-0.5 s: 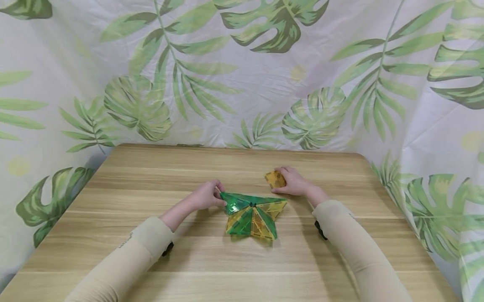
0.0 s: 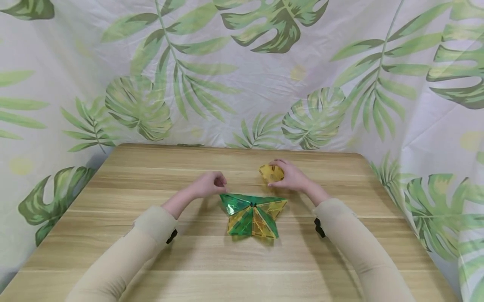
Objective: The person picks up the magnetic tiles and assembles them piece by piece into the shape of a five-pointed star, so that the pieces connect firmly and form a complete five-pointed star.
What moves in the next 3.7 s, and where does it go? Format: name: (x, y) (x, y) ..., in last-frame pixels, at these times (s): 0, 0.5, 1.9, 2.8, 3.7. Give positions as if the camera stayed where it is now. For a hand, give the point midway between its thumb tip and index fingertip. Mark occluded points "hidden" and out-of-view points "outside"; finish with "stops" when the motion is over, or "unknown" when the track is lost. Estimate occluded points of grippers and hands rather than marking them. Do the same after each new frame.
yellow magnetic tile piece: (271, 174) (258, 178) (255, 186) (252, 190) (252, 186)
left hand: (219, 187) (236, 173) (240, 180) (225, 182) (213, 192)
right hand: (259, 175) (246, 180) (250, 177) (261, 178) (271, 193)

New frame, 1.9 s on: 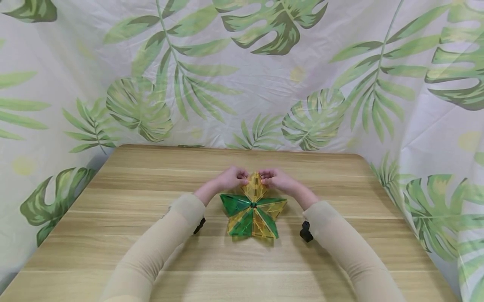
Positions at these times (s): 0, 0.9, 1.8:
left hand: (240, 180) (225, 183) (213, 193)
right hand: (250, 177) (261, 179) (271, 194)

